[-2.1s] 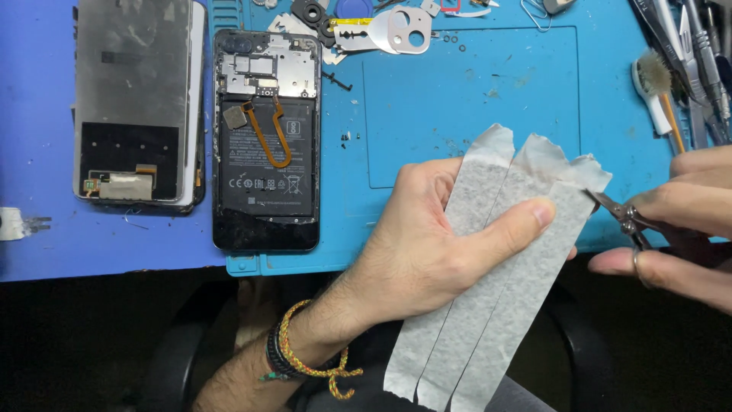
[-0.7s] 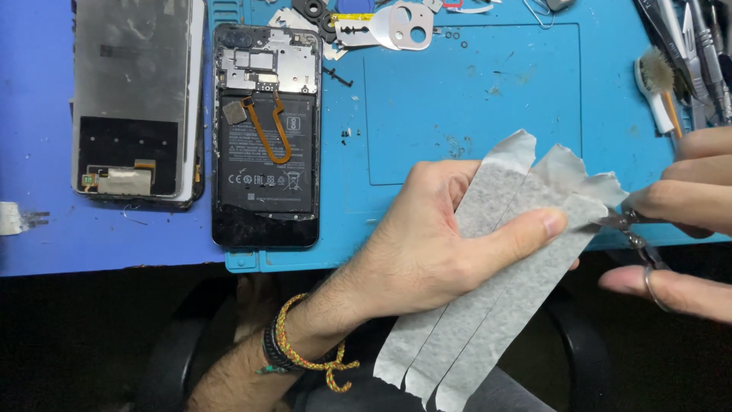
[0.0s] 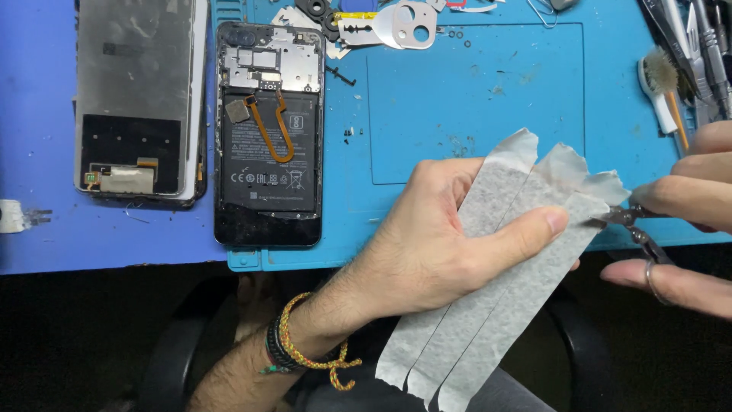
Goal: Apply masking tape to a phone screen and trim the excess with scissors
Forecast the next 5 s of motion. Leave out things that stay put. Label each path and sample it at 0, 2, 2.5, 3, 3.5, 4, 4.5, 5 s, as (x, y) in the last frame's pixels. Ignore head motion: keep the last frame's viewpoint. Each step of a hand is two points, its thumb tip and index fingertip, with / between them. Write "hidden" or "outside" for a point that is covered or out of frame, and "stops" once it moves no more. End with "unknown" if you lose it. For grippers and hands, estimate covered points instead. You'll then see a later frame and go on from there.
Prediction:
small metal scissors: (631, 223) (669, 233) (667, 245) (658, 243) (643, 236) (640, 234) (643, 232) (645, 231)
left hand: (558, 216)/(558, 223) (562, 219)/(558, 226) (569, 229)/(544, 246) (573, 234)/(560, 223) (573, 238)/(566, 229) (572, 234)/(567, 225) (573, 234)/(565, 224) (574, 234)/(570, 219)
right hand: (613, 280)/(639, 210) (655, 306)/(665, 234) (666, 318)/(650, 245) (652, 322)/(676, 264) (631, 308)/(663, 257) (631, 295)/(638, 237) unknown

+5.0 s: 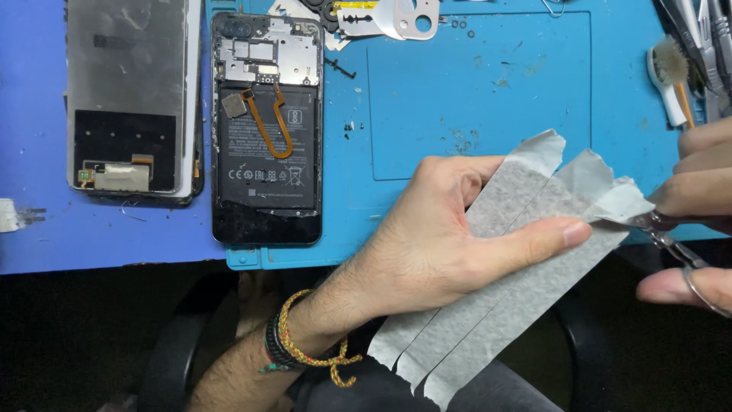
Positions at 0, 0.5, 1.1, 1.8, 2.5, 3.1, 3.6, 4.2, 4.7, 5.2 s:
small metal scissors: (650, 225) (643, 225) (655, 223) (644, 221) (635, 220) (632, 214) (636, 209) (627, 205) (642, 215) (633, 215)
left hand: (581, 230)/(576, 215) (582, 232)/(580, 213) (580, 236)/(584, 213) (580, 233)/(578, 213) (580, 237)/(569, 229) (580, 236)/(580, 218) (576, 238)/(572, 231) (575, 239)/(557, 241) (579, 242)/(549, 249) (580, 248)/(567, 246)
right hand: (649, 281)/(666, 236) (634, 279)/(670, 235) (651, 273)/(674, 219) (627, 280)/(636, 225) (620, 279)/(670, 232) (614, 277)/(658, 228) (626, 270)/(652, 225) (611, 265)/(634, 229) (625, 286)/(662, 229) unknown

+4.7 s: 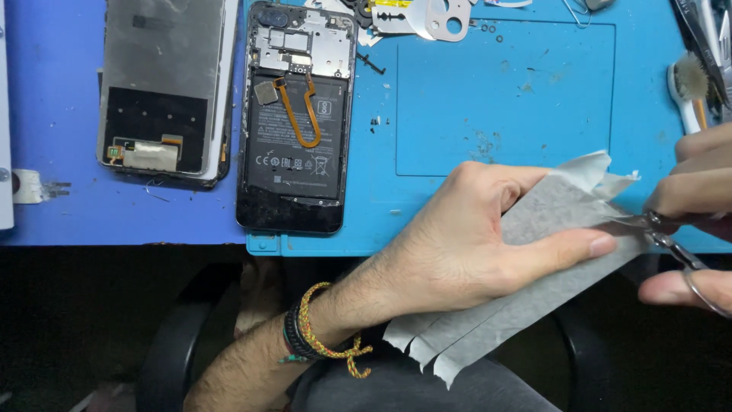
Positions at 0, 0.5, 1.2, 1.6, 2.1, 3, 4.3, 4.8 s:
small metal scissors: (654, 228) (646, 227) (633, 225) (637, 225) (639, 233) hidden (628, 212) (620, 219)
left hand: (608, 245)/(575, 251) (608, 251)/(591, 250) (606, 258)/(570, 267) (603, 261)/(563, 270) (609, 269)/(606, 258) (612, 262)/(594, 263) (607, 245)/(590, 252) (607, 261)/(578, 263)

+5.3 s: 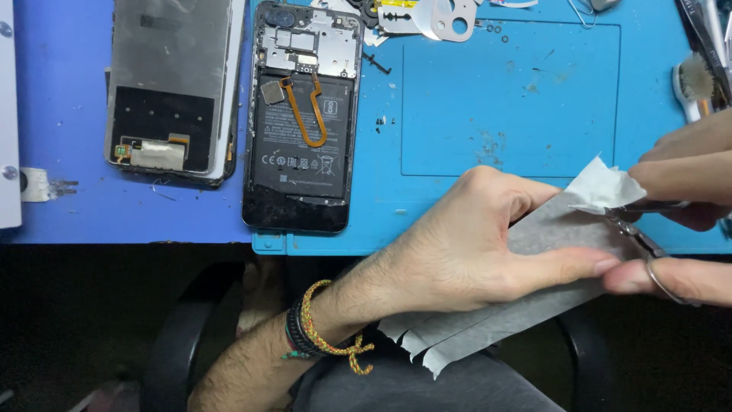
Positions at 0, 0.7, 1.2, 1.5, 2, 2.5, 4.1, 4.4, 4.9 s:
phone screen covered in masking tape: (508, 278) (502, 286) (496, 294) (488, 304) (512, 292) (505, 290) (493, 296) stops
small metal scissors: (622, 219) (622, 222) (633, 228) (634, 223) (654, 261) (626, 223) (633, 232) (635, 229) (656, 269)
crumpled masking tape scrap: (605, 187) (607, 185) (615, 198) (626, 205) (628, 208) (621, 182) (624, 197) (625, 194) (631, 242)
left hand: (609, 263)/(610, 252) (599, 269)/(558, 275) (611, 297)/(551, 286) (620, 312)/(561, 296) (627, 293)/(538, 274) (621, 287)/(528, 260) (607, 313)/(531, 276) stops
right hand: (612, 277)/(631, 239) (607, 271)/(593, 197) (620, 289)/(610, 236) (614, 274)/(610, 235) (640, 329)/(688, 294) (604, 286)/(652, 250) (619, 297)/(685, 252) (623, 293)/(660, 248) (651, 333)/(672, 297)

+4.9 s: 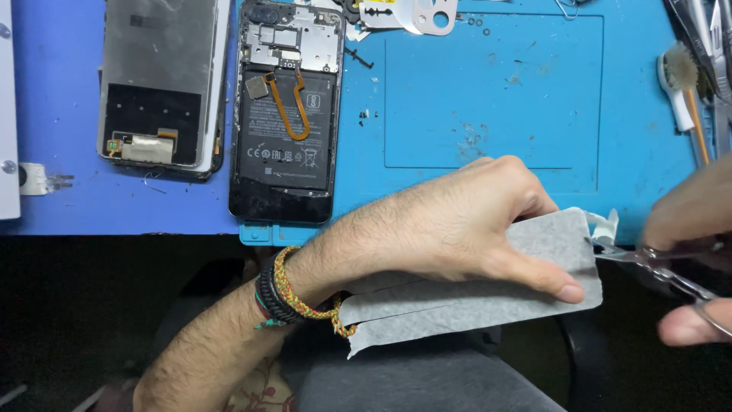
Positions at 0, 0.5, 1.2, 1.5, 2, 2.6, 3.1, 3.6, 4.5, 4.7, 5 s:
phone screen covered in masking tape: (471, 282) (471, 281) (472, 282) (473, 283) (473, 283) (471, 283) (478, 278) (504, 176) (482, 195) stops
small metal scissors: (643, 259) (698, 187) (616, 226) (613, 222) (614, 217) (620, 217) (644, 187) (669, 155) (656, 118) (654, 81) (659, 70)
crumpled masking tape scrap: (603, 225) (583, 204) (563, 190) (562, 185) (565, 176) (561, 185) (600, 151) (627, 128) (358, 263) (330, 303) (336, 356)
left hand: (577, 296)/(507, 265) (576, 295)/(503, 259) (581, 296)/(499, 244) (581, 295)/(510, 254) (581, 296)/(508, 252) (579, 298)/(497, 231) (591, 286)/(502, 245) (546, 148)/(510, 48) (381, 253)/(396, 228) (348, 289)/(348, 253) (350, 342)/(342, 328)
right hand: (637, 321)/(659, 287) (673, 271)/(675, 208) (608, 287)/(628, 240) (603, 286)/(616, 233) (605, 282)/(611, 222) (609, 269)/(651, 231) unknown

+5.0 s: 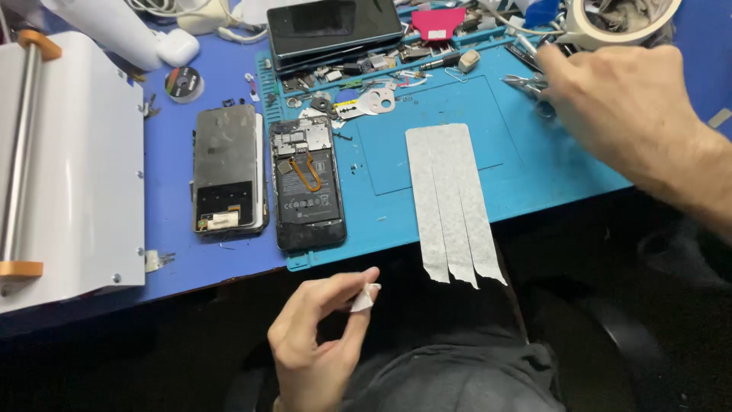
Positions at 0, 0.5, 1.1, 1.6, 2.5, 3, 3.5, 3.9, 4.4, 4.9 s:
phone screen covered in masking tape: (448, 199) (448, 199) (448, 199) (448, 199) (448, 199) (449, 200) (440, 194) (444, 188) (402, 138) (431, 196)
crumpled masking tape scrap: (365, 298) (441, 251) (529, 197) (484, 121) (492, 130) (478, 124) (532, 101) (563, 128) (464, 117) (567, 161)
left hand: (373, 290)/(363, 274) (499, 290)/(516, 249) (464, 304)/(446, 306) (390, 309)/(395, 300) (392, 311)/(396, 303) (391, 315)/(395, 306) (432, 330)/(407, 302) (425, 234)/(442, 178) (380, 184)/(395, 152) (477, 228)/(483, 211)
right hand: (537, 98)/(563, 74) (512, 278)/(508, 251) (565, 179)/(539, 182) (503, 117)/(492, 121) (520, 109)/(503, 127) (507, 116)/(489, 128) (543, 103)/(538, 91) (576, 129)/(571, 124) (488, 115)/(470, 116) (581, 159)/(565, 158)

